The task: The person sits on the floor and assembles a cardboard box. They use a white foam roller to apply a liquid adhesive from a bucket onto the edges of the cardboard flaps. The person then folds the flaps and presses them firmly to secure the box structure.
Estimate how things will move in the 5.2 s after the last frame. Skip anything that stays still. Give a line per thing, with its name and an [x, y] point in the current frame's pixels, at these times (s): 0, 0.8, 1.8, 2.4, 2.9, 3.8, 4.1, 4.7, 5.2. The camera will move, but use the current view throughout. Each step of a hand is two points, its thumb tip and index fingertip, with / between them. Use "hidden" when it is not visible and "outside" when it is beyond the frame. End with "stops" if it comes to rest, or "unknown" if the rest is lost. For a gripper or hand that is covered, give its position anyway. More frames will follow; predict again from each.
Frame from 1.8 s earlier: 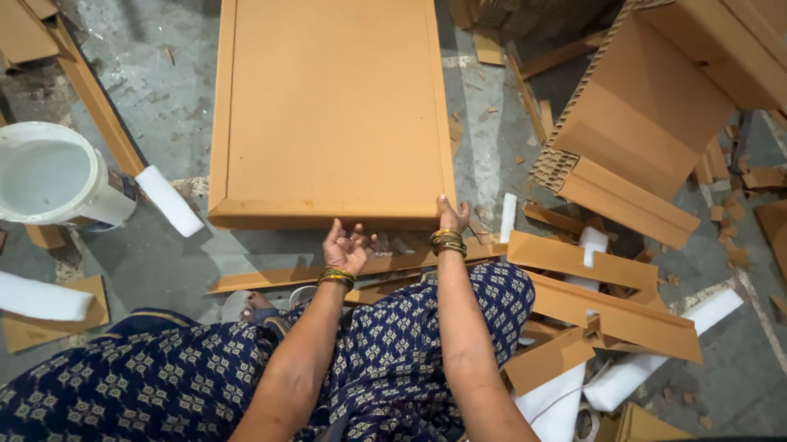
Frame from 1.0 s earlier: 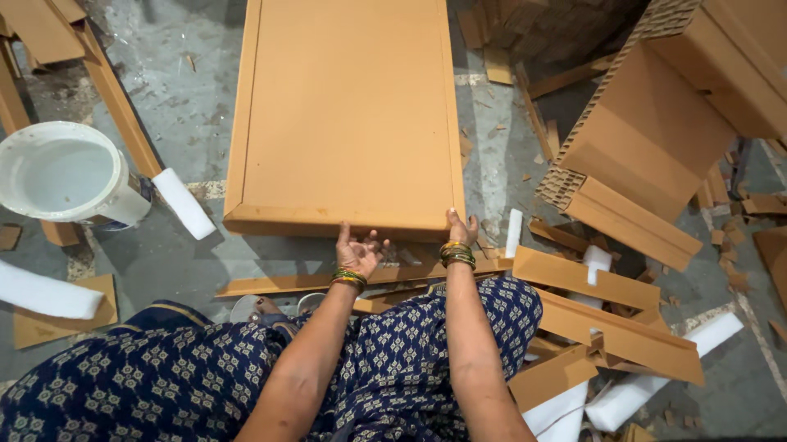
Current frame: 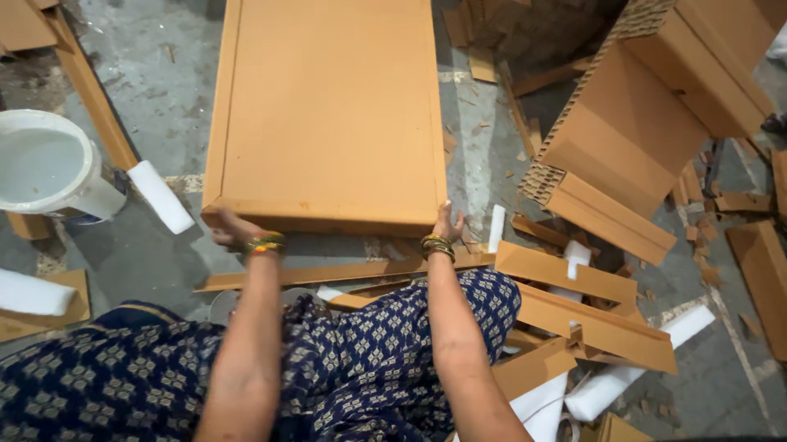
left hand: [222, 205]/[219, 228] [186, 176]/[196, 195] [190, 213]/[191, 217] [191, 210]/[198, 216] [190, 214]/[195, 217] [183, 224]/[207, 223] stops
right hand: [448, 197]/[461, 208] [461, 207]/[453, 221] [454, 213]/[437, 217] [399, 241]/[357, 241] [459, 242]/[434, 224] [443, 222]/[434, 208] stops

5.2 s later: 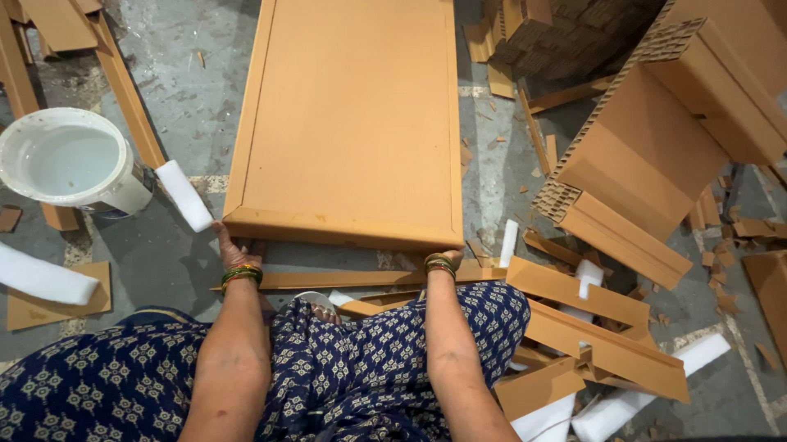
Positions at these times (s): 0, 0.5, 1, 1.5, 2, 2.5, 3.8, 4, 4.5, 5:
left hand: [214, 221]/[232, 220] [213, 223]/[231, 219] [214, 220]/[230, 219] [212, 221]/[232, 217] [236, 220]/[237, 235] [287, 216]/[279, 243] [298, 212]/[288, 233] [299, 212]/[294, 225] [300, 201]/[302, 208] [308, 196]/[314, 201]
right hand: [463, 236]/[452, 218] [462, 241]/[453, 221] [463, 240]/[452, 219] [465, 235]/[451, 213] [468, 236]/[457, 219] [359, 254]/[354, 257] [433, 211]/[446, 236] [448, 215]/[482, 240] [373, 248]/[352, 250] [358, 244]/[363, 237]

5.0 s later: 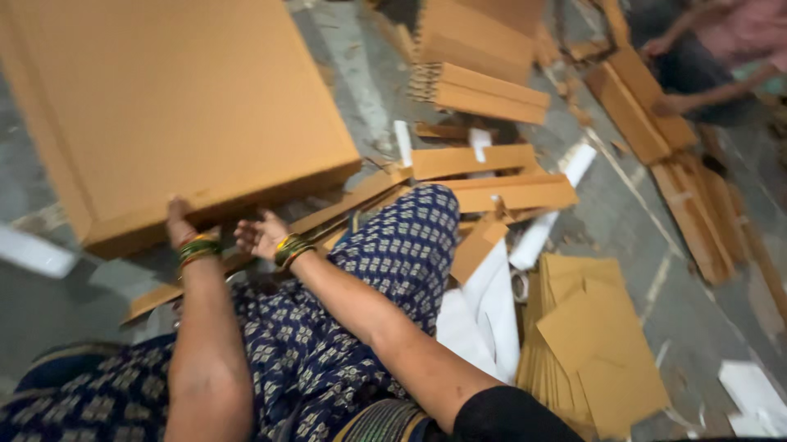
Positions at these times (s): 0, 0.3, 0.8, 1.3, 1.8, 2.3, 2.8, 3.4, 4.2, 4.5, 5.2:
glue-coated notched cardboard edge strip: [228, 204] [222, 200] [221, 199] [221, 201] [218, 208] [221, 214] [225, 155] [361, 34] [555, 100] [658, 96] [655, 157]
left hand: [168, 189]/[180, 191] [166, 190]/[176, 192] [168, 190]/[178, 200] [166, 191]/[178, 204] [162, 195]/[170, 220] [162, 206]/[169, 267] [144, 129]/[160, 139] [294, 11]/outside [361, 69]/[351, 58] [180, 125]/[188, 112] [2, 214]/[10, 218]
right hand: [255, 214]/[258, 205] [264, 232]/[258, 230] [266, 238]/[256, 233] [264, 239]/[255, 234] [330, 156]/[351, 170] [327, 157]/[365, 185] [385, 105]/[374, 120] [557, 180]/[528, 150] [576, 224]/[550, 190] [674, 175]/[672, 157] [716, 206]/[708, 203]

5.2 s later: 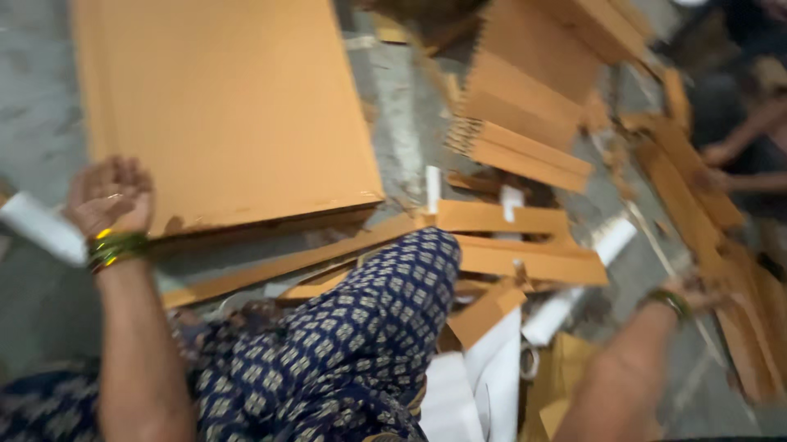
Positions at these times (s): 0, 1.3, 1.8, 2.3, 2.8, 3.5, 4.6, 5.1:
glue-coated notched cardboard edge strip: [701, 233] [681, 234] [668, 244] [657, 246] [659, 254] [662, 253] [704, 225] [713, 273]
left hand: [87, 174]/[92, 178] [178, 198]/[189, 206] [279, 231]/[278, 235] [267, 225]/[251, 235] [290, 248]/[272, 242] [293, 253]/[274, 234] [273, 255]/[273, 241] [264, 246]/[269, 229]
right hand: [766, 296]/[758, 293] [737, 284]/[726, 275] [722, 281]/[716, 271] [715, 285]/[702, 273] [711, 291]/[694, 281] [715, 296]/[694, 287] [728, 239]/[720, 236] [484, 143]/[471, 142]

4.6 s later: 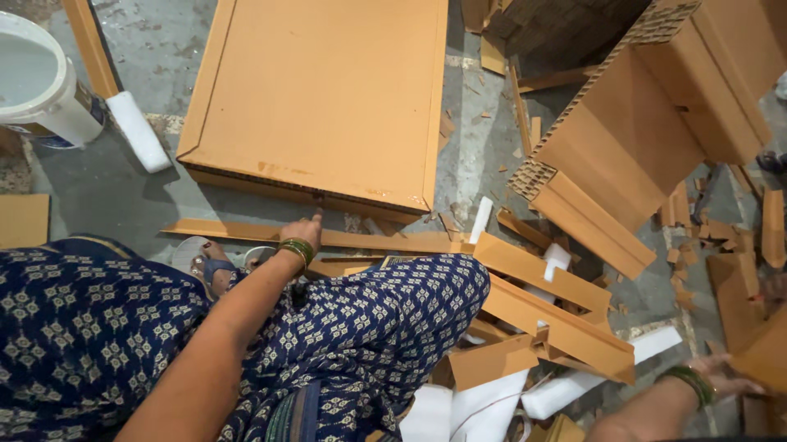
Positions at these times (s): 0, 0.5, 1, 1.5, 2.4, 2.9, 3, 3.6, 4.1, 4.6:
glue-coated notched cardboard edge strip: [765, 354] outside stops
dry notched cardboard edge strip: [542, 274] [542, 274] [542, 274] [558, 274] [598, 204] [521, 151] [493, 138] [298, 116] [301, 186] [311, 204]
left hand: [311, 229]/[315, 216] [305, 217]/[315, 203] [307, 218]/[310, 210] [310, 218]/[312, 211] [359, 185]/[365, 177] [405, 176]/[409, 134] [414, 170]/[395, 87] [230, 82]/[241, 72] [120, 145]/[165, 122] [189, 166]/[208, 185]
right hand: [780, 376]/[769, 370] [556, 193]/[543, 188] [621, 261]/[603, 241] [561, 299]/[569, 294] [618, 217]/[621, 215] [644, 124]/[666, 91] [614, 87]/[644, 45] [445, 125]/[452, 104] [429, 213]/[423, 210] [444, 196]/[431, 208]

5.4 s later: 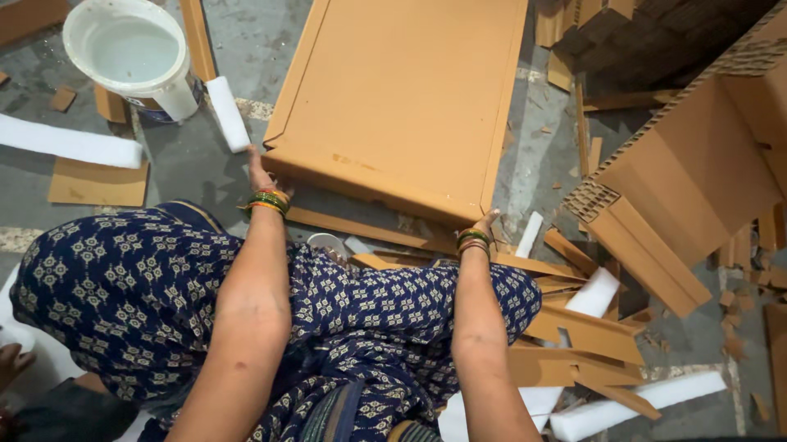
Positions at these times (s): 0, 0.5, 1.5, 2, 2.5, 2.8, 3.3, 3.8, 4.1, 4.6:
dry notched cardboard edge strip: [371, 188] [374, 190] [374, 186] [370, 184] [372, 188] [372, 190] [398, 195] [381, 130] [391, 150] [396, 150]
left hand: [249, 143]/[266, 157] [269, 137]/[271, 147] [269, 140]/[267, 151] [269, 138]/[265, 161] [271, 145]/[265, 167] [269, 147]/[265, 162] [315, 164]/[320, 138] [250, 116]/[284, 107] [270, 153]/[294, 138] [275, 166]/[299, 160]
right hand: [503, 206]/[478, 222] [502, 207]/[478, 223] [501, 215]/[484, 219] [479, 211]/[478, 211] [478, 212]/[475, 212] [479, 217]/[476, 218] [504, 215]/[497, 213] [505, 113]/[540, 142] [282, 81]/[282, 64] [236, 88]/[258, 69]

